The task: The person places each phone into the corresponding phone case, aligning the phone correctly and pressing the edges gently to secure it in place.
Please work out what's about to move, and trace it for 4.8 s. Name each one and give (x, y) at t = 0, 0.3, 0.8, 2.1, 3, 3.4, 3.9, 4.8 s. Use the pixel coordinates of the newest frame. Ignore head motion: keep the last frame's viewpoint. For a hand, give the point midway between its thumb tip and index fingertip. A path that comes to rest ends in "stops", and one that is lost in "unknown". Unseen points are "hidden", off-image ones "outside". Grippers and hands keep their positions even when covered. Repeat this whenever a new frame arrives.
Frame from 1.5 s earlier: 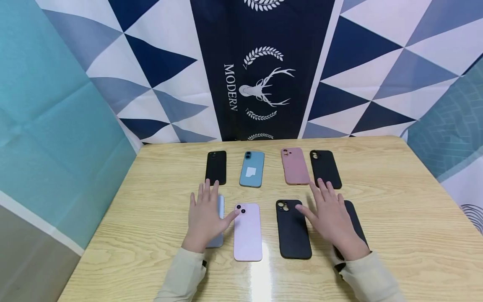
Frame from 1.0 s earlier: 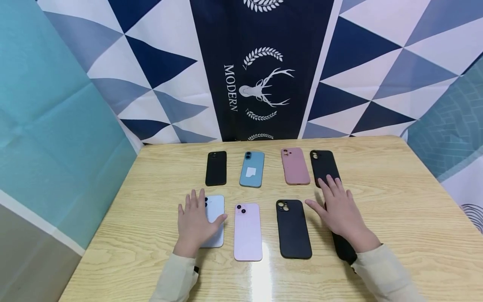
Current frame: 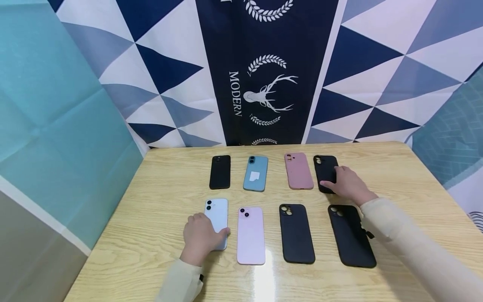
pale blue-white phone: (217, 223) (216, 223) (216, 223) (211, 227) (213, 210) (221, 206) (232, 203) (240, 204)
black case with vertical camera cutout: (327, 173) (327, 173) (328, 173) (339, 181) (319, 183) (310, 186) (308, 193) (293, 200)
left hand: (223, 226) (225, 230) (223, 232) (213, 226) (210, 208) (219, 204) (229, 201) (239, 201)
right hand: (337, 176) (336, 178) (334, 181) (356, 179) (334, 183) (326, 186) (325, 192) (311, 198)

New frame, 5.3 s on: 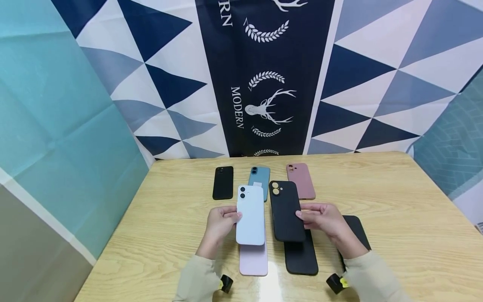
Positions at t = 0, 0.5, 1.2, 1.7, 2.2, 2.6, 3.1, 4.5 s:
black case with vertical camera cutout: (287, 211) (279, 214) (271, 214) (268, 214) (268, 211) (268, 211) (264, 206) (275, 194)
left hand: (248, 211) (255, 214) (260, 213) (261, 213) (263, 208) (266, 210) (261, 207) (272, 214)
right hand: (305, 211) (298, 213) (291, 213) (290, 213) (288, 211) (289, 210) (284, 223) (291, 219)

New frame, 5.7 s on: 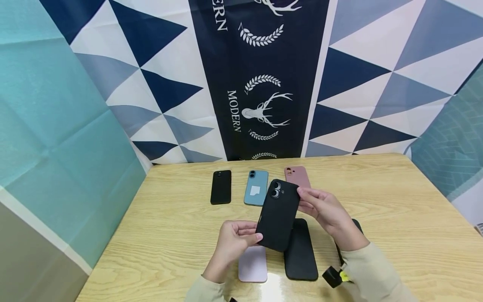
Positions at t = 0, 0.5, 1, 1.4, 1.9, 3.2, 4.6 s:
black case with vertical camera cutout: (278, 215) (281, 225) (274, 241) (271, 242) (270, 241) (279, 224) hidden
left hand: (269, 231) (273, 240) (274, 215) (270, 215) (267, 216) (261, 214) (232, 191)
right hand: (304, 190) (303, 197) (288, 210) (285, 212) (285, 213) (297, 225) unknown

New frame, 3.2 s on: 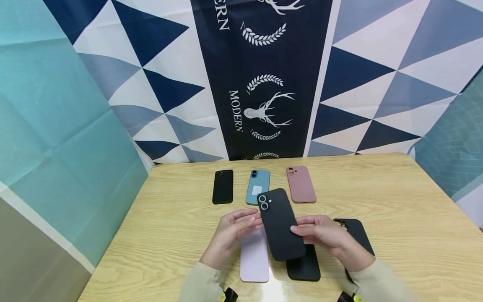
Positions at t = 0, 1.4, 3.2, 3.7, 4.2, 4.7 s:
black case with vertical camera cutout: (281, 224) hidden (333, 187) stops
left hand: (263, 215) (234, 191) (234, 188) (234, 189) (233, 189) (224, 189)

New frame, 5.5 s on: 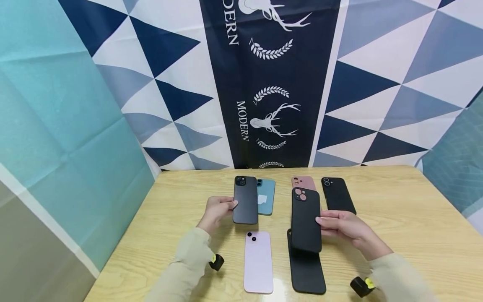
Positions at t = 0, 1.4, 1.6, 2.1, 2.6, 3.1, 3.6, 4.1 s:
black case with diagonal camera cutout: (306, 220) (276, 218) (276, 218) (277, 219) (269, 209) (274, 212) (279, 205) (278, 211)
left hand: (243, 202) (270, 218) (271, 219) (276, 218) (267, 212) (270, 213) (276, 219) (276, 226)
right hand: (323, 219) (298, 215) (297, 214) (296, 214) (289, 226) (291, 228) (295, 222) (295, 225)

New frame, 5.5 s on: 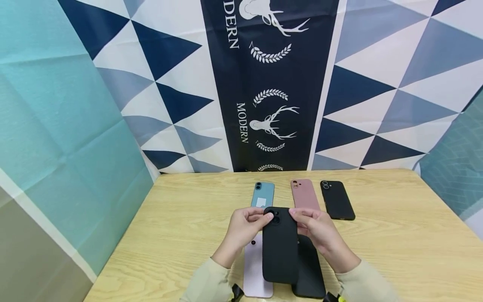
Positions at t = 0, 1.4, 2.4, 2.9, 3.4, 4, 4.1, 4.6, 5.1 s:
black case with diagonal camera cutout: (280, 244) (271, 234) (276, 224) (267, 205) (235, 191) (233, 198) stops
left hand: (279, 215) (268, 203) (274, 227) (264, 207) (235, 191) (233, 198) (233, 200) (243, 198) (275, 207)
right hand: (297, 211) (289, 232) (293, 222) (293, 212) (307, 211) (308, 209) (308, 209) (313, 203) (313, 206)

